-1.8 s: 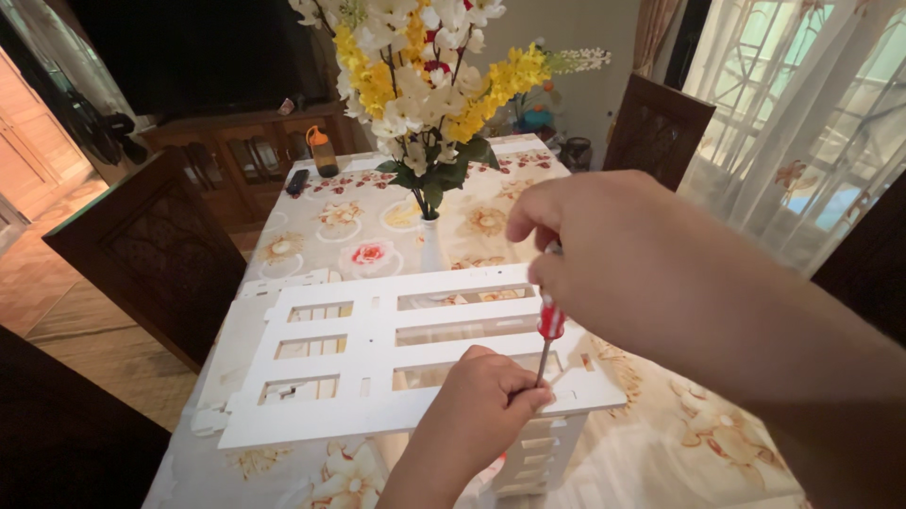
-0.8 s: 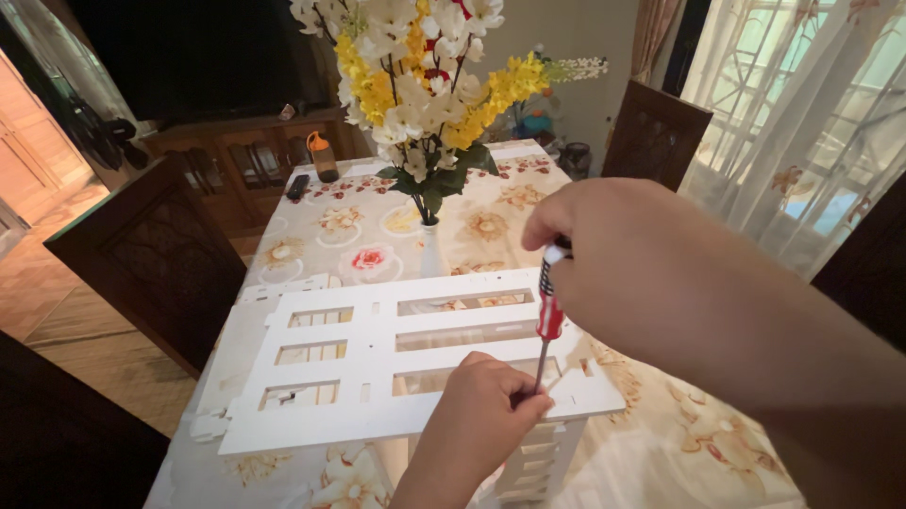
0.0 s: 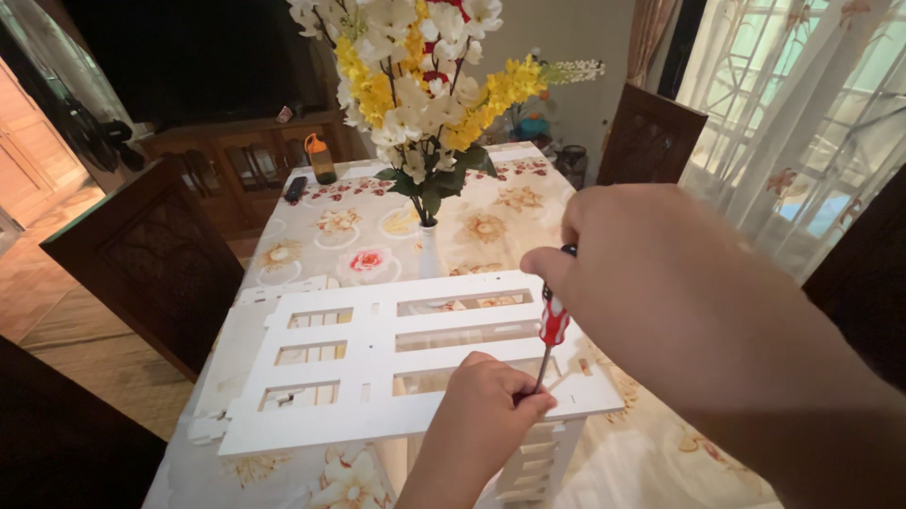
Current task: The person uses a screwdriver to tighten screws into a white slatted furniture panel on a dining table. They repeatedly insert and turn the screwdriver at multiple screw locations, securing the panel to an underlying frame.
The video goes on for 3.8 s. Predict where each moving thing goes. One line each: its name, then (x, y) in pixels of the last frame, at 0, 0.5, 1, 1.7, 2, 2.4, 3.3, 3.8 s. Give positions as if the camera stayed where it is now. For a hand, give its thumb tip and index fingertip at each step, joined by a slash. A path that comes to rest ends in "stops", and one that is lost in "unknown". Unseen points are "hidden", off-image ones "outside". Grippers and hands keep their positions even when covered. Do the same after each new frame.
stars-and-stripes screwdriver: (553, 321) (542, 338) (556, 332) (546, 369) (550, 295) (558, 328) (557, 326) (549, 338)
right hand: (559, 277)/(605, 281) (552, 308)/(508, 295) (523, 290)/(605, 265) (564, 303)/(517, 290) (524, 282)/(535, 223) (546, 273)/(551, 236) (540, 280)/(606, 288) (552, 311)/(534, 309)

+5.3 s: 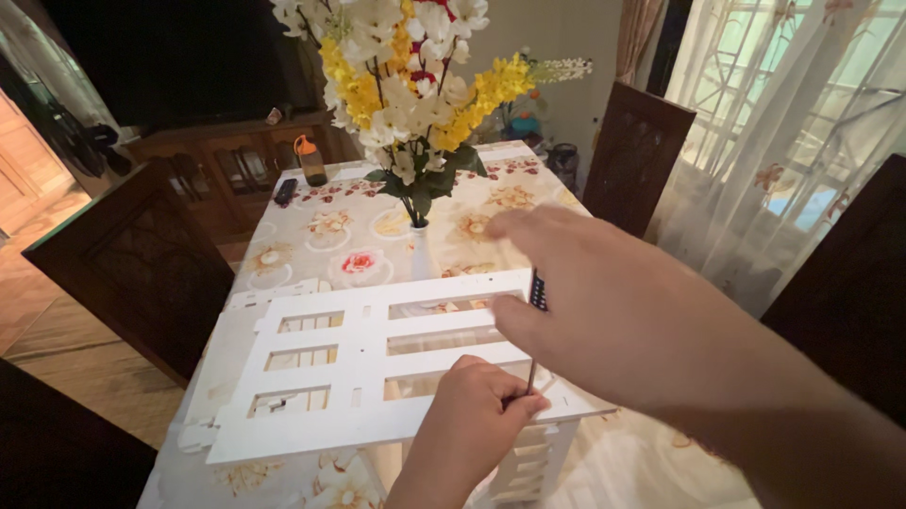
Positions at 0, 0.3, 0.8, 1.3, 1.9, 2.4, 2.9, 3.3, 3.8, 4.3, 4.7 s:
stars-and-stripes screwdriver: (538, 300) (531, 335) (531, 371) (540, 311) (535, 352) (555, 345) (534, 343) (533, 320) (541, 355) (542, 342) (545, 356)
left hand: (542, 404)/(534, 398) (543, 407)/(531, 404) (549, 409)/(522, 404) (541, 408)/(530, 401) (543, 411)/(534, 405) (544, 408)/(534, 402) (545, 412)/(537, 406) (545, 415)/(532, 409) (547, 415)/(536, 407) (534, 408)/(520, 411) (546, 413)/(534, 407)
right hand: (503, 287)/(506, 236) (503, 271)/(545, 284) (535, 310)/(494, 298) (484, 311)/(505, 251) (552, 324)/(487, 307) (521, 278)/(590, 263) (553, 326)/(491, 262) (465, 322)/(484, 228) (537, 326)/(517, 294) (477, 330)/(487, 250) (537, 314)/(562, 283)

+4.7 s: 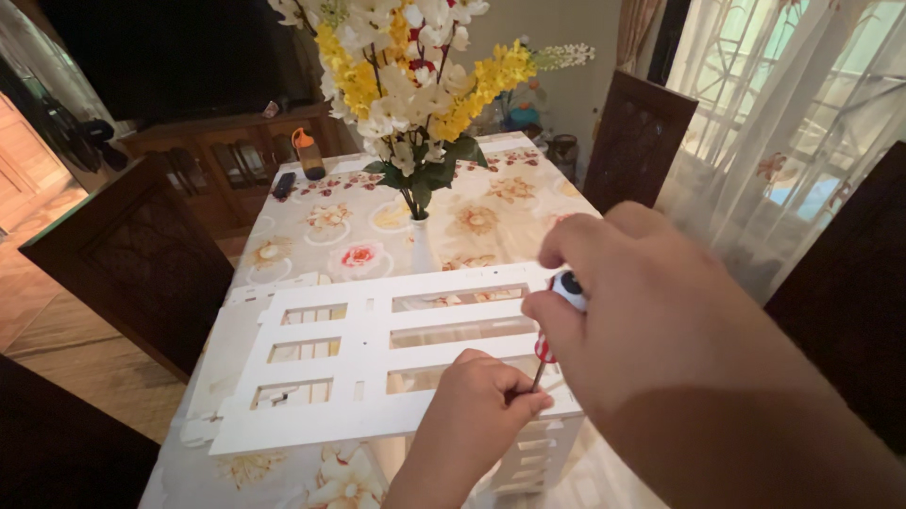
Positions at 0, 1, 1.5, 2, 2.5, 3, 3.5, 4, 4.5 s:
stars-and-stripes screwdriver: (545, 346) (546, 325) (537, 284) (530, 294) (361, 474) outside outside outside (372, 376)
left hand: (547, 404)/(534, 398) (546, 400)/(535, 394) (557, 384)/(529, 379) (510, 380)/(501, 379) (238, 466)/(239, 449) outside outside outside (284, 443)/(276, 416)
right hand: (538, 304)/(563, 272) (533, 277)/(566, 244) (522, 292)/(506, 189) (542, 261)/(531, 196) (403, 506)/(387, 453) outside outside outside (391, 375)/(405, 314)

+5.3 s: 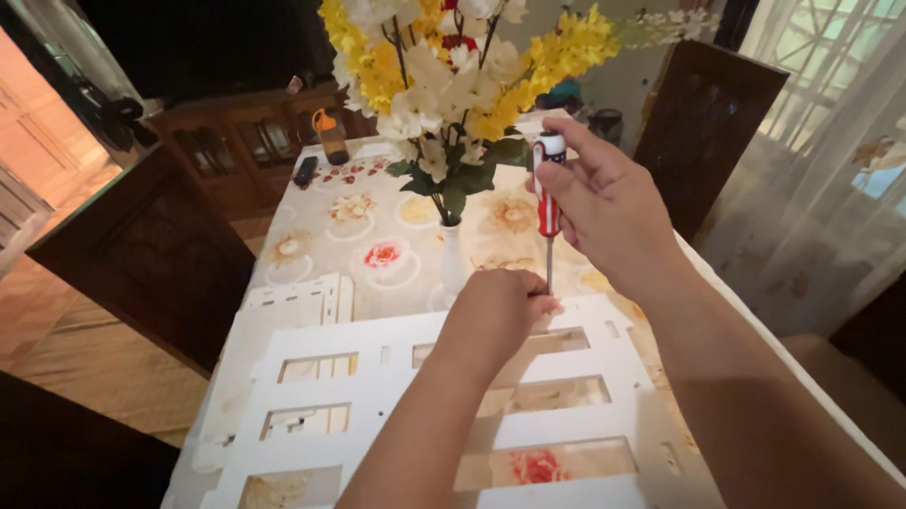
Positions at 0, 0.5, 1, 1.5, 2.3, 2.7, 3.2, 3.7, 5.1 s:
stars-and-stripes screwdriver: (548, 215) (549, 196) (544, 201) (543, 205) (540, 216) (524, 216) (536, 204) (540, 214) (532, 214)
left hand: (556, 304)/(544, 298) (546, 284)/(541, 279) (543, 289)/(539, 285) (549, 295)/(543, 287) (546, 297)/(544, 291) (547, 297)/(540, 290) (549, 289)/(545, 277) (558, 294)/(533, 293) (552, 288)/(540, 285)
right hand: (545, 169)/(539, 126) (554, 142)/(556, 101) (553, 150)/(541, 116) (546, 128)/(538, 125) (512, 157)/(573, 144) (528, 150)/(512, 136) (506, 161)/(551, 152) (513, 151)/(572, 122) (485, 131)/(530, 108)

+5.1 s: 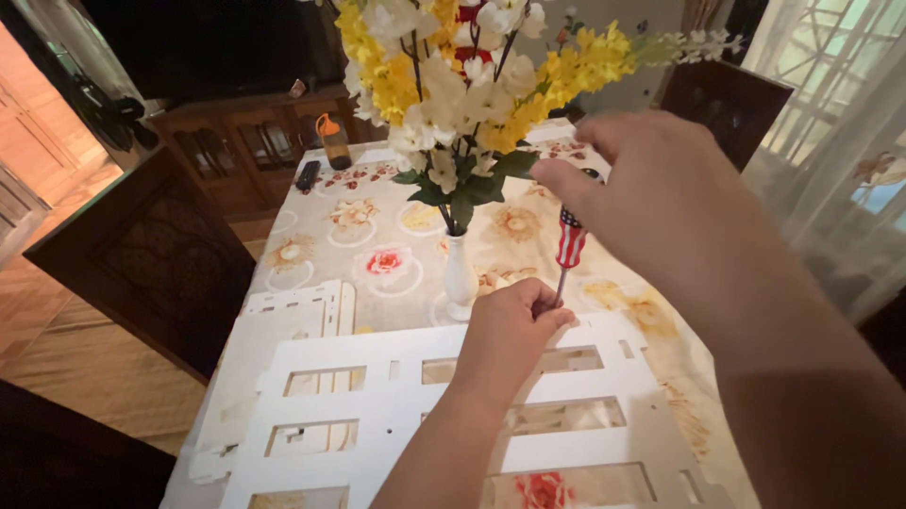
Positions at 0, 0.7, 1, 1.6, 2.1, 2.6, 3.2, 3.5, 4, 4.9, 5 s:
stars-and-stripes screwdriver: (571, 246) (572, 248) (573, 236) (580, 239) (580, 237) (576, 238) (586, 232) (573, 238) (574, 242) (577, 239) (586, 237)
left hand: (573, 315)/(558, 311) (569, 301)/(570, 287) (570, 301)/(564, 294) (569, 305)/(569, 291) (571, 314)/(557, 303) (566, 323)/(554, 315) (571, 322)/(556, 319) stops
right hand: (528, 162)/(571, 139) (579, 207)/(554, 203) (528, 186)/(575, 149) (600, 206)/(574, 196) (582, 192)/(579, 171) (539, 172)/(568, 120) (592, 180)/(580, 147) (544, 178)/(566, 150) (577, 208)/(553, 188) (566, 171)/(588, 162) (598, 194)/(577, 170)

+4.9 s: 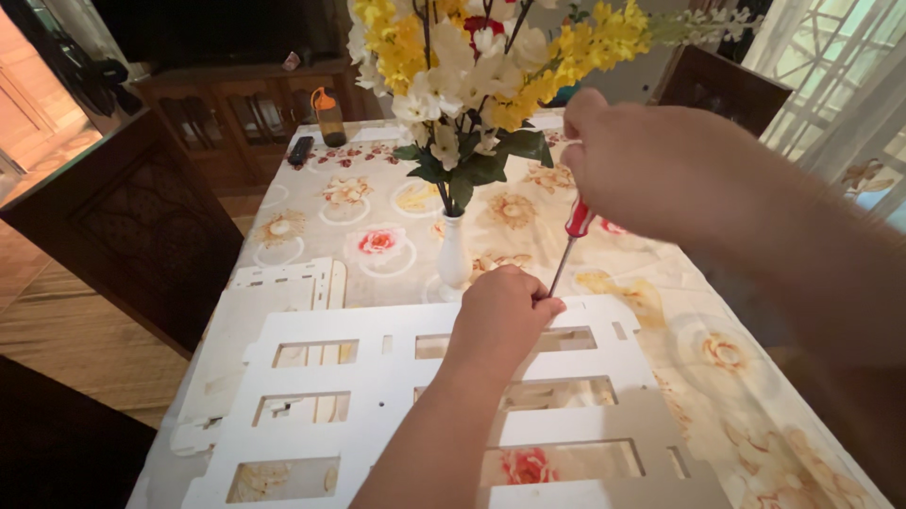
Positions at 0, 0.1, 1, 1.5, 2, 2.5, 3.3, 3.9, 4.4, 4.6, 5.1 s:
stars-and-stripes screwdriver: (579, 218) (588, 216) (577, 219) (556, 209) (578, 217) (561, 215) (561, 207) (546, 213) (558, 214) (561, 211) (566, 213)
right hand: (573, 146)/(595, 139) (604, 171)/(583, 147) (561, 184)/(552, 116) (502, 154)/(547, 120) (602, 171)/(548, 169) (558, 182)/(556, 151) (557, 158)/(557, 110) (519, 164)/(562, 121) (538, 157)/(550, 154) (540, 157)/(568, 126) (548, 156)/(561, 143)

